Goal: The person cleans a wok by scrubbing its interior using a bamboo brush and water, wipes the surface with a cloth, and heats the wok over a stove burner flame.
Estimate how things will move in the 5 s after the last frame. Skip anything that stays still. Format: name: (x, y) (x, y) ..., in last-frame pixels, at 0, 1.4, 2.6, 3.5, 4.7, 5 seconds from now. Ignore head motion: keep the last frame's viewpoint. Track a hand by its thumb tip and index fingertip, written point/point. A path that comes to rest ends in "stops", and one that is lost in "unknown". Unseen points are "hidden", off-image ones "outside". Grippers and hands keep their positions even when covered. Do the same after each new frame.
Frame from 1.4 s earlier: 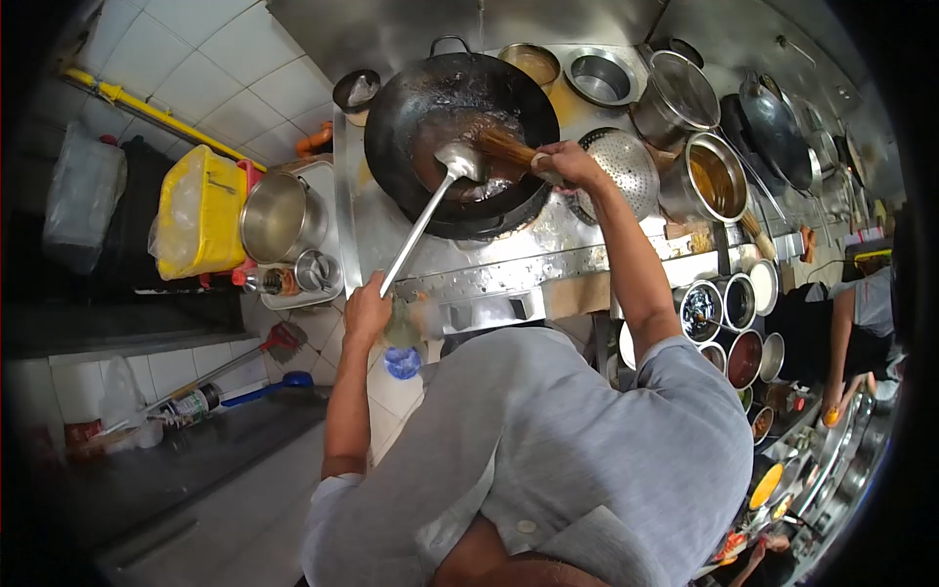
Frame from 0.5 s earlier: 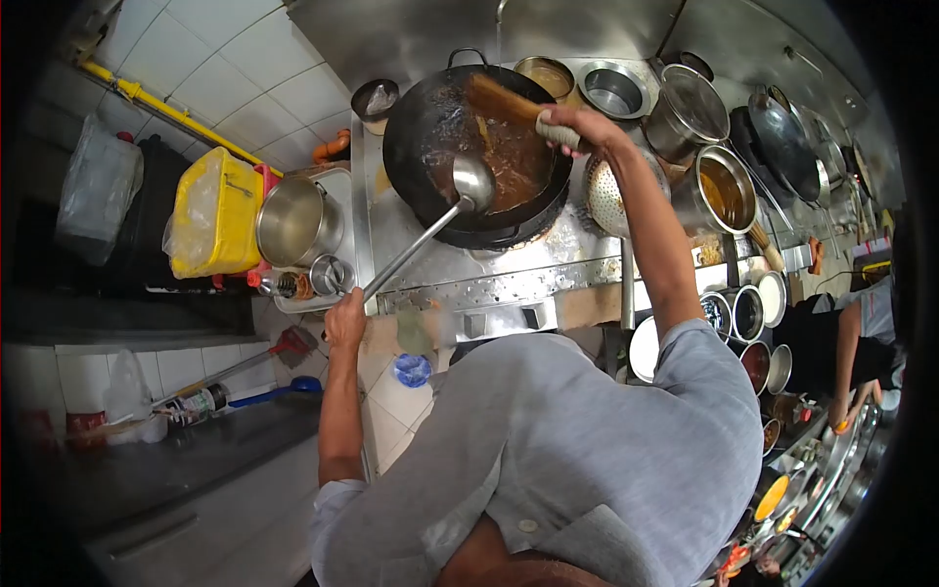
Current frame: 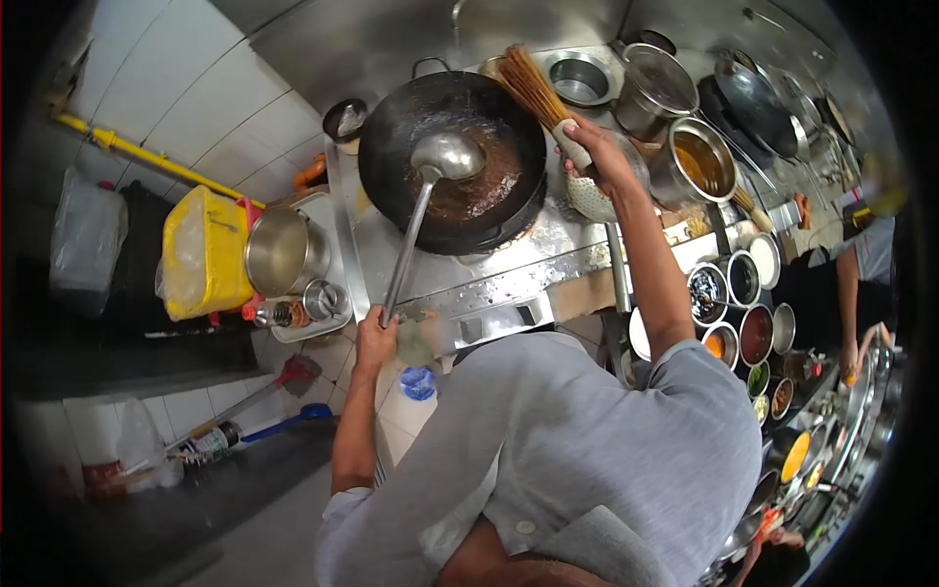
bamboo wok brush: (546, 106) (571, 256) (552, 266) stops
long steel ladle: (421, 204) (596, 237) stops
metal swivel faucet spout: (456, 15) (456, 15) outside outside stops
left hand: (397, 316)/(387, 314) (512, 250)/(508, 243) (497, 233)/(488, 244) (502, 232)/(490, 242) stops
right hand: (569, 128)/(562, 115) (567, 293)/(585, 273) (444, 4)/(462, 9) (590, 86)/(596, 86) (592, 300)/(582, 299) (597, 299)/(588, 297)

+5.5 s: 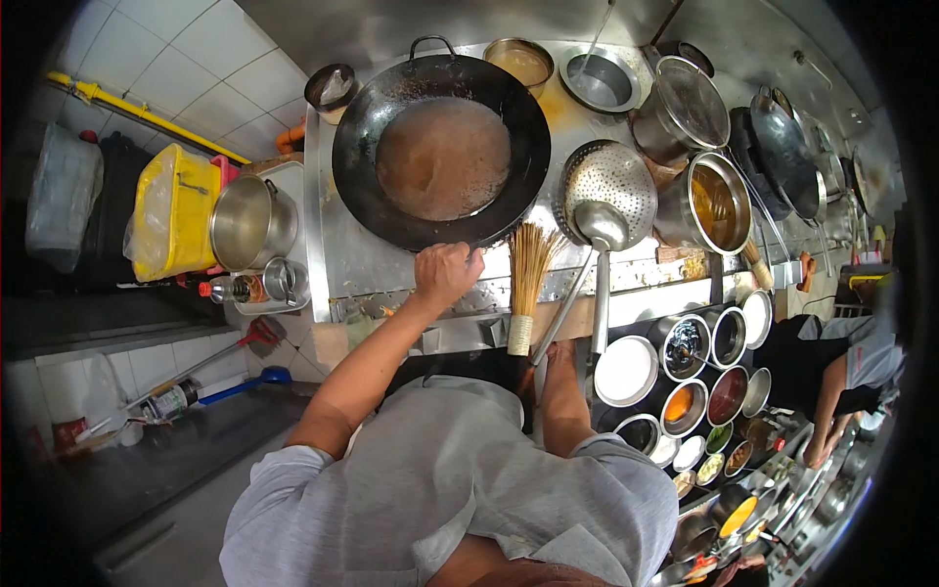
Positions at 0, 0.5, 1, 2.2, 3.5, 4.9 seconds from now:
bamboo wok brush: (525, 288) (525, 288) (525, 288) (436, 219) (396, 209) (473, 218)
long steel ladle: (578, 285) (577, 284) (601, 247) (429, 343) stops
right hand: (570, 319)/(563, 314) (549, 351)/(528, 353) (571, 317)/(574, 331) (463, 234)/(457, 209) (413, 228)/(425, 211) (493, 227)/(509, 215)

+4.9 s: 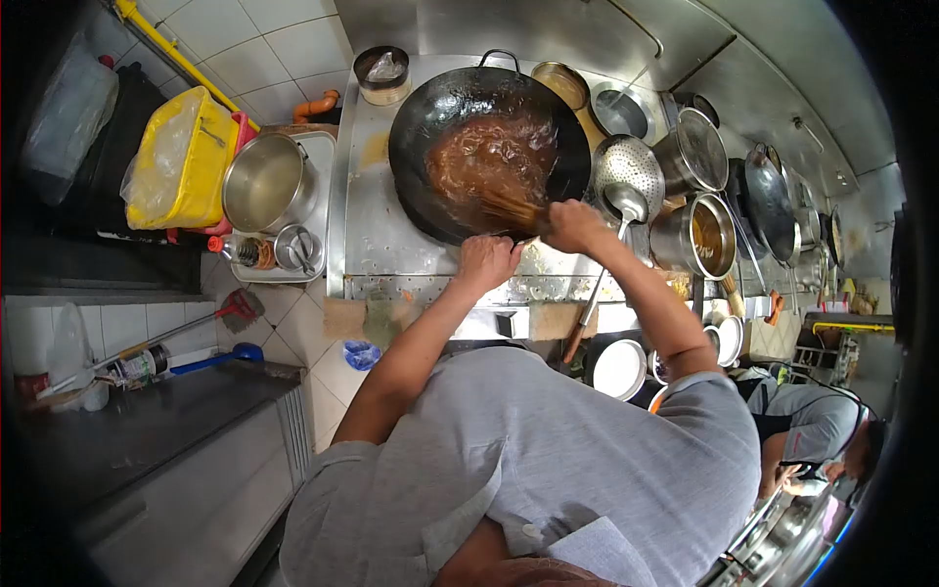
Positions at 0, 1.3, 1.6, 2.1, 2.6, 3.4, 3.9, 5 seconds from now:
black wok: (490, 154) (490, 154) (490, 154) (490, 154) (493, 160) (484, 176) (491, 173) (507, 165)
bamboo wok brush: (521, 214) (485, 139) (532, 167) (545, 226) (538, 227) (567, 244) (555, 235) (523, 215)
green cloth: (380, 320) (380, 320) (380, 320) (420, 311) (507, 270) (473, 293) (483, 303) (492, 292)
left hand: (521, 250)/(504, 254) (505, 256)/(495, 250) (400, 303)/(361, 286) (403, 291)/(408, 288) (470, 226)/(480, 232) (425, 249)/(425, 254) (431, 261)/(429, 258) (434, 257)/(431, 240)
right hand: (547, 224)/(557, 216) (498, 156)/(499, 145) (554, 202)/(561, 186) (556, 265)/(555, 254) (535, 278)/(543, 261) (566, 298)/(572, 281) (556, 288)/(560, 272) (528, 267)/(539, 251)

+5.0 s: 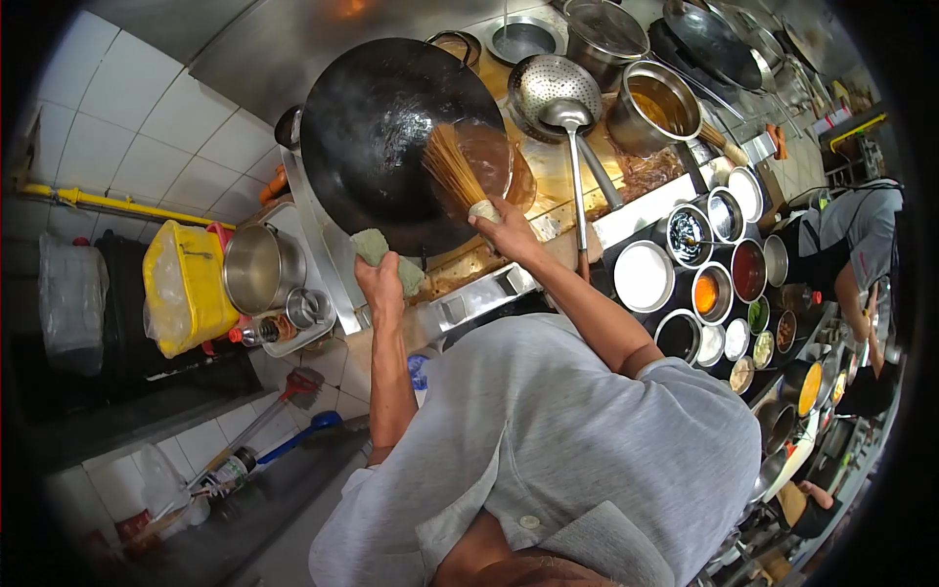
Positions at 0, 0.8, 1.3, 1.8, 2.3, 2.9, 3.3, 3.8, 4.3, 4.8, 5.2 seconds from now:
black wok: (406, 147) (419, 145) (427, 144) (406, 172) (414, 147) stops
bamboo wok brush: (459, 179) (448, 186) (472, 209) (528, 212) (529, 222) stops
long steel ladle: (577, 179) (577, 179) (577, 179) (577, 179) (578, 174) (545, 48) (548, 54) (534, 85) (539, 93) (543, 54) (557, 55)
green cloth: (389, 258) (385, 263) (400, 260) (410, 263) (451, 217) (434, 201) (418, 206) (411, 222) (391, 259) (396, 267) (391, 291)
left hand: (390, 256)/(382, 243) (400, 264)/(383, 258) (399, 265)/(381, 252) (383, 259)/(386, 258) (421, 221)/(426, 221) (430, 222)/(430, 222) (430, 217)/(431, 218) (437, 214)/(442, 212) (422, 270)/(427, 261) (413, 295)/(417, 286) (410, 292)/(420, 290)
right hand: (472, 221)/(483, 203) (455, 241)/(473, 200) (510, 262)/(508, 218) (532, 256)/(551, 227) (582, 259)/(591, 254) (558, 75)/(560, 84) (573, 53)/(584, 56) (621, 141)/(600, 136) (600, 190)/(593, 182) (552, 61)/(557, 62) (583, 61)/(575, 63)

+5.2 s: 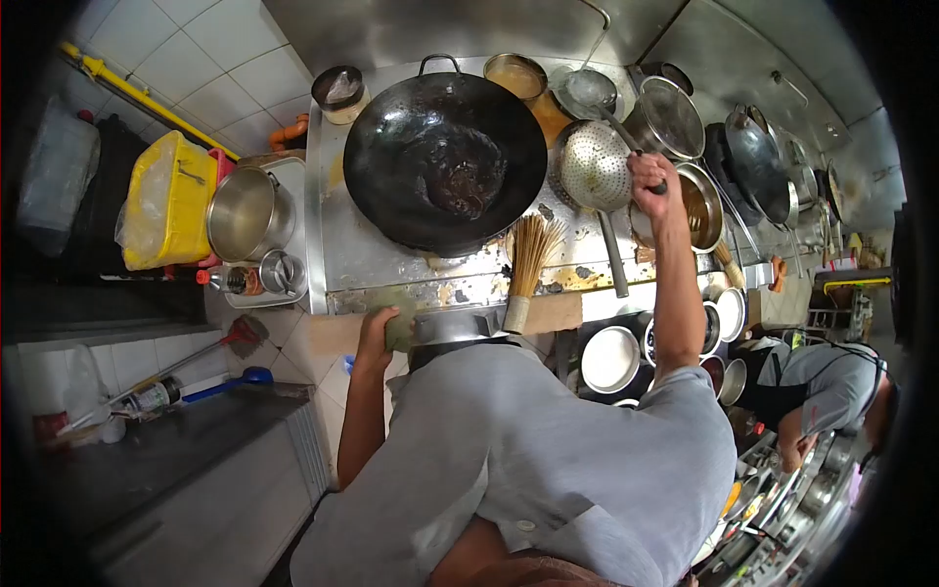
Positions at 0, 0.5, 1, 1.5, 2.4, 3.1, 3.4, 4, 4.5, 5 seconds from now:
bamboo wok brush: (525, 273) (525, 273) (525, 273) (527, 265) hidden (464, 171) (442, 165) (419, 140) (408, 118) (439, 128)
long steel ladle: (619, 129) (560, 205) (604, 223) (574, 234) stops
green cloth: (396, 332) (410, 304) (434, 264) (442, 255) hidden (447, 260) (448, 256) (454, 253) (448, 250) (461, 254)
left hand: (395, 307)/(404, 306) (411, 295)/(420, 297) (416, 239)/(442, 249) (440, 234)/(452, 239) unknown
right hand: (646, 154)/(639, 152) (620, 298)/(606, 287) (569, 329)/(577, 324) (516, 310)/(545, 283) (483, 225)/(484, 212) (464, 217)/(463, 209) (455, 189)/(459, 186) (428, 166)/(438, 164) (420, 143)/(429, 144) (443, 158)/(457, 154)

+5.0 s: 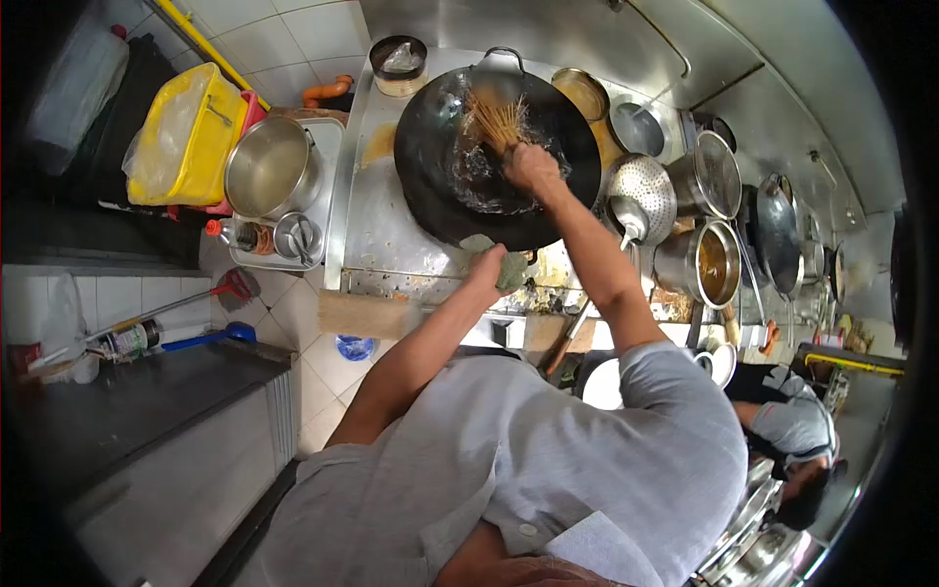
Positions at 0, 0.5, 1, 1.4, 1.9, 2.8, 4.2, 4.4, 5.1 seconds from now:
black wok: (497, 160) (493, 158) (495, 157) (496, 159) (497, 158) (497, 159) (499, 163) (496, 161) (499, 190)
bamboo wok brush: (500, 128) (538, 130) (534, 151) (530, 158) (476, 143) (565, 184) (494, 216) (558, 166) (587, 267)
green cloth: (500, 263) (499, 263) (497, 264) (494, 263) (494, 261) (491, 260) (500, 263) (498, 260) (422, 276)
left hand: (505, 246)/(510, 248) (501, 244)/(507, 248) (499, 246)/(504, 249) (497, 247)/(504, 251) (496, 244)/(504, 248) (493, 243)/(498, 247) (501, 245)/(509, 249) (500, 241)/(507, 247) (429, 258)/(430, 263)
right hand: (506, 162)/(519, 161) (548, 154)/(556, 150) (554, 180)/(565, 177) (544, 179)/(551, 180) (490, 170)/(495, 159) (586, 204)/(585, 194) (523, 237)/(524, 227) (574, 181)/(585, 176) (584, 306)/(592, 285)

